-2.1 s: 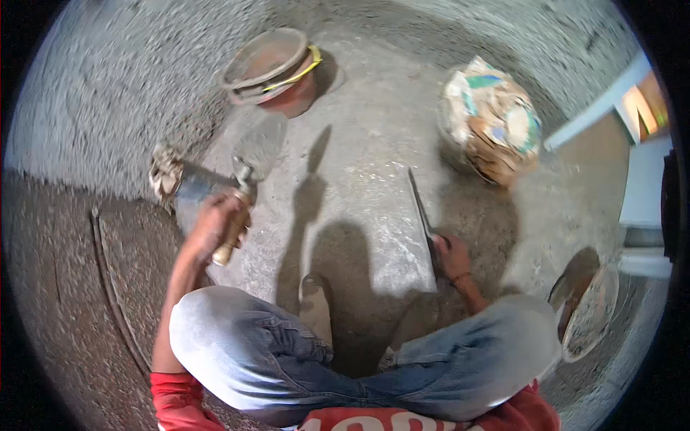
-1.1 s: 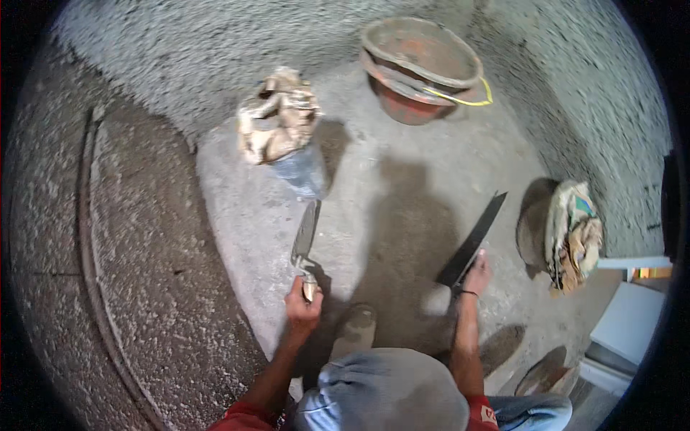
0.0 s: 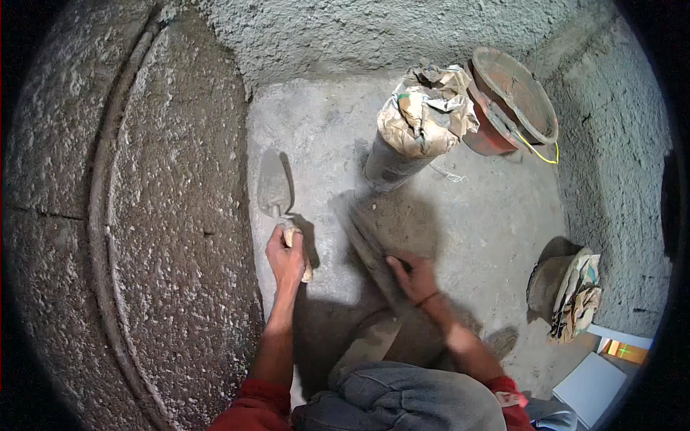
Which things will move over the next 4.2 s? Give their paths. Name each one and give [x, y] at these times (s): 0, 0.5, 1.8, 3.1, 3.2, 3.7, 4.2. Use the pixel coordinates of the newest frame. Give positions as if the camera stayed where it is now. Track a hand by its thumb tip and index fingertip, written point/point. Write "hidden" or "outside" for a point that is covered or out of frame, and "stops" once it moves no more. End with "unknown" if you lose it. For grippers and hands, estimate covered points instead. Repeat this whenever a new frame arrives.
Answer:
pointed trowel with wooden handle: [275, 201] [362, 212] [369, 199] [352, 180] [364, 180] [350, 173] [364, 158]
rectangular metal finishing trowel: [372, 256] [464, 259] stops
left hand: [296, 233]/[296, 233] [365, 259]/[373, 245] unknown
right hand: [391, 262]/[394, 256] [376, 273]/[375, 267] [377, 240]/[394, 227] [317, 208]/[336, 202] [331, 211]/[342, 212] [317, 209]/[326, 209] [324, 168]/[323, 175]

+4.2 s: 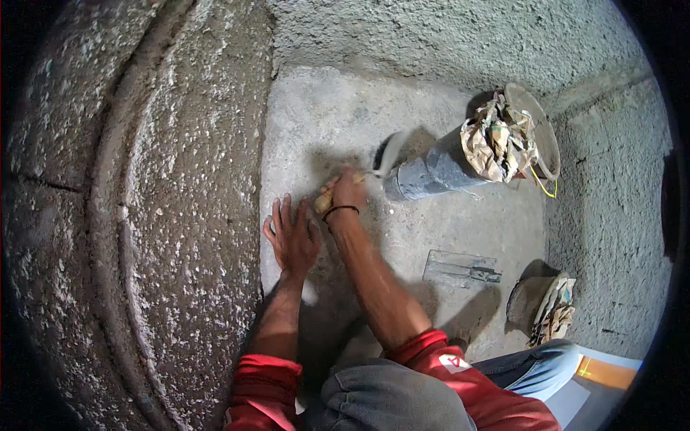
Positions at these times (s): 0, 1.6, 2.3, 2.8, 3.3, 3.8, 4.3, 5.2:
pointed trowel with wooden handle: [387, 164] [313, 156] [349, 227] [363, 244] [347, 185] [321, 81] [285, 76] [282, 101]
right hand: [345, 167]/[342, 173] [295, 179]/[297, 186] [336, 236]/[327, 244] [350, 251]/[342, 262] [340, 195]/[336, 201] [321, 121]/[325, 127] [299, 112]/[305, 113] [295, 115]/[305, 126]

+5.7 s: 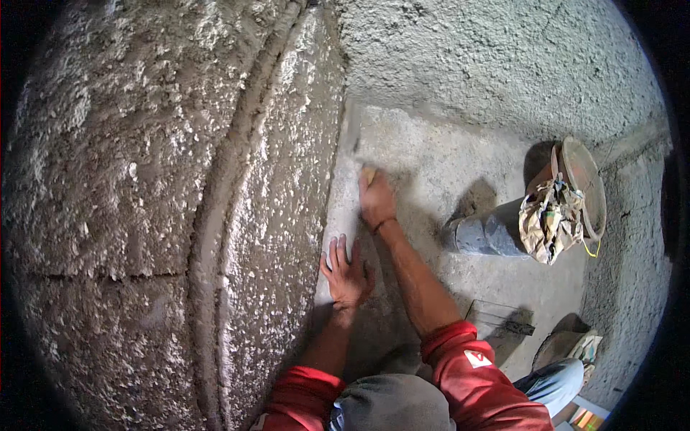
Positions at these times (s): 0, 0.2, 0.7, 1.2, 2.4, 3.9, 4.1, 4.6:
pointed trowel with wooden handle: [350, 142] [366, 123] [348, 146] [379, 147] [372, 149] [362, 141] [349, 141] [351, 138]
right hand: [361, 173]/[371, 178] [368, 165]/[377, 171] [356, 176]/[362, 182] [386, 178]/[397, 181] [368, 180]/[378, 186] [367, 179]/[376, 181] [356, 163]/[370, 166] [362, 160]/[373, 168]

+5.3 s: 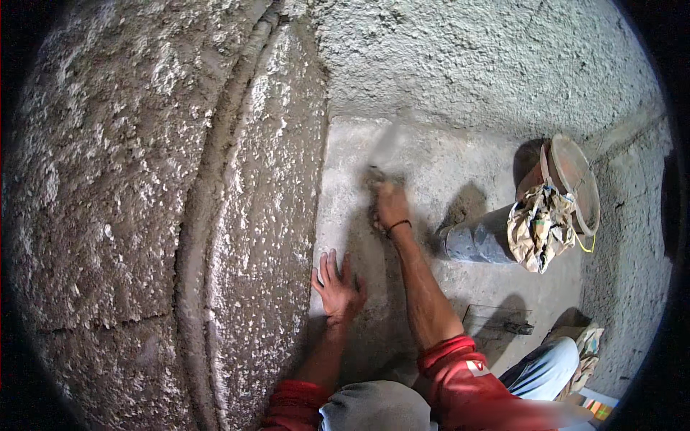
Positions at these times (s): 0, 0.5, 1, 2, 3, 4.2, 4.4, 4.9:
pointed trowel with wooden handle: [381, 154] [364, 169] [370, 173] [343, 151] [321, 171] [376, 210] [342, 200] [333, 174]
right hand: [368, 183]/[371, 188] [363, 196]/[376, 198] [367, 195]/[380, 202] [349, 180]/[353, 193] [328, 206]/[342, 202] [377, 239]/[389, 241] [351, 225]/[365, 228] [333, 212]/[340, 214]

